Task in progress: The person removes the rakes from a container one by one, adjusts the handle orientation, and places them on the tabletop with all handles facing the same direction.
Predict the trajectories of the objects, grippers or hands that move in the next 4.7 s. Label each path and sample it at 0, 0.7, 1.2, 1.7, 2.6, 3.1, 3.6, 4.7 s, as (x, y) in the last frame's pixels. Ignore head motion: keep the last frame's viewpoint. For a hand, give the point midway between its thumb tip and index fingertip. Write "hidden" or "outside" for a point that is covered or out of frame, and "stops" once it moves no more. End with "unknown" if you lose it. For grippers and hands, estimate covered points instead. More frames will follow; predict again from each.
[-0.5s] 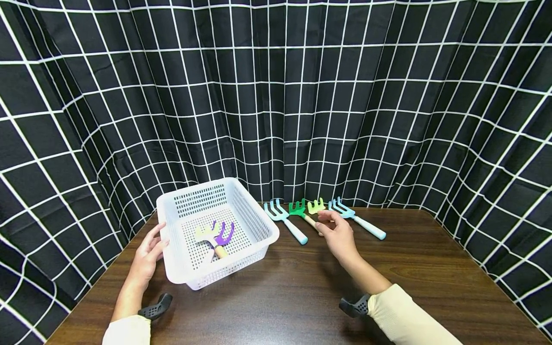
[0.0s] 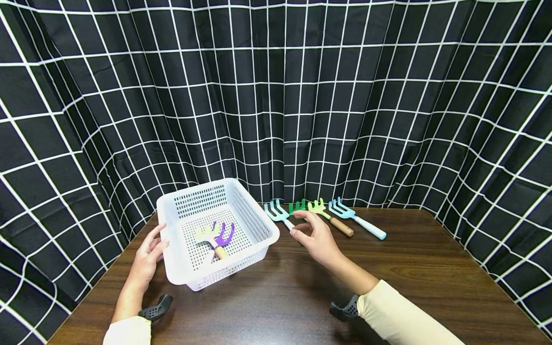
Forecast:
light green rake with wooden handle: (212, 242) (212, 242) (212, 242) (212, 242) (212, 242) (212, 242) (213, 243) (219, 231)
right hand: (297, 223) (279, 222) (260, 223) (237, 230) (223, 237) (223, 243) (224, 247) (227, 234)

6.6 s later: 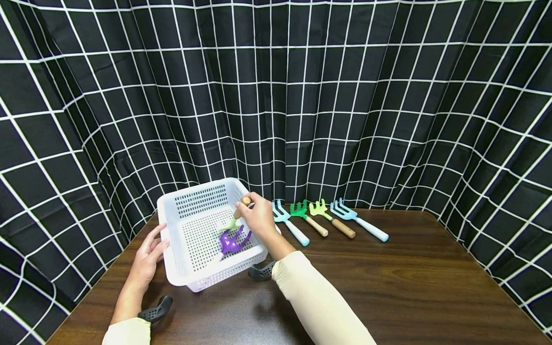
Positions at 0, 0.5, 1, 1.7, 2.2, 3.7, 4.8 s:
light green rake with wooden handle: (236, 216) (240, 208) (246, 206) (269, 205) (293, 208) (369, 215) (399, 226)
right hand: (245, 203) (251, 197) (262, 198) (296, 203) (320, 209) (399, 219) (432, 229)

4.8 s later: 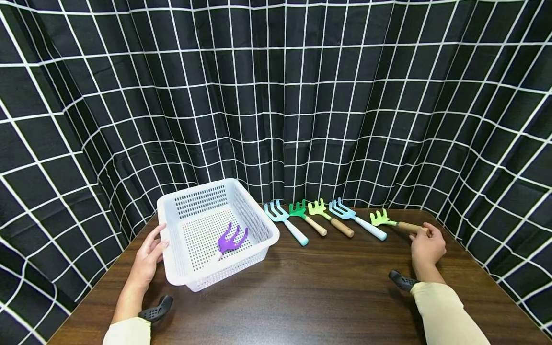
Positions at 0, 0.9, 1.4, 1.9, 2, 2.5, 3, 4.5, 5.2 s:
light green rake with wooden handle: (397, 224) (389, 224) (387, 223) (383, 224) stops
right hand: (429, 228) (418, 236) (416, 236) (414, 236) (413, 236) (413, 236) (413, 237) (381, 214) (348, 211)

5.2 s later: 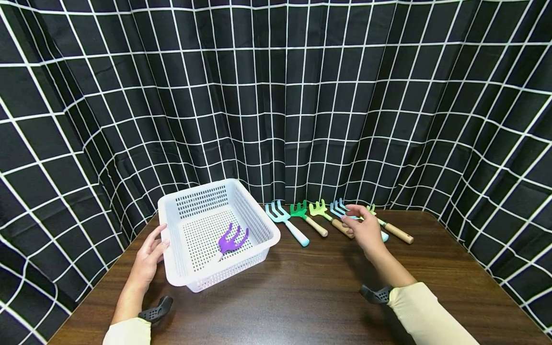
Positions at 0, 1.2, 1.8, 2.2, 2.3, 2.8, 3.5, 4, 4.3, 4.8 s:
right hand: (350, 212) (288, 223) (263, 230) (243, 233) (239, 233) (221, 226) (211, 247) (213, 258) stops

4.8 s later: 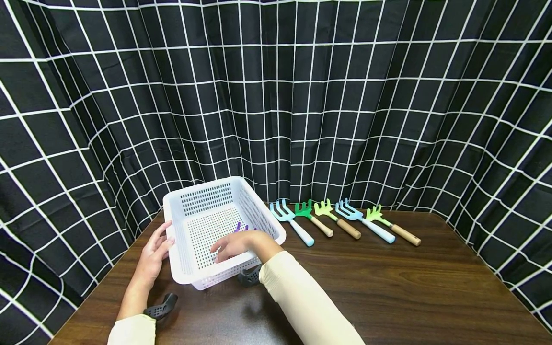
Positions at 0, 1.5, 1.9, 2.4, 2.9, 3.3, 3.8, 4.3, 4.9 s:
purple rake with pink handle: (225, 251) (223, 222) (236, 216) (241, 218) (260, 217) (270, 222) (283, 223) (304, 218) (339, 221)
right hand: (219, 257) (229, 230) (243, 222) (254, 221) (273, 220) (283, 224) (300, 226) (323, 223) (357, 227)

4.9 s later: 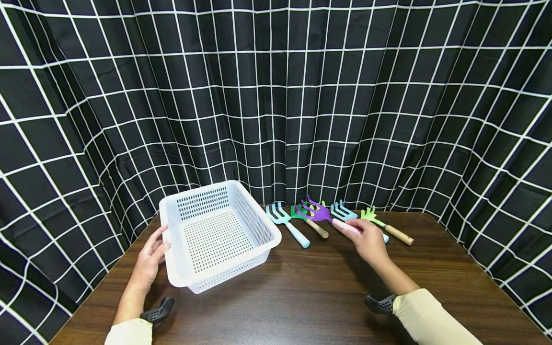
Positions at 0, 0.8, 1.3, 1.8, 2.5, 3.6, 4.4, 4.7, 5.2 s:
purple rake with pink handle: (333, 221) (382, 217) (401, 222) (415, 231) (420, 240) (428, 243) (425, 238) (420, 235) hidden
right hand: (351, 227) (399, 226) (419, 231) (436, 240) (441, 247) (461, 260) (469, 258) (464, 254) unknown

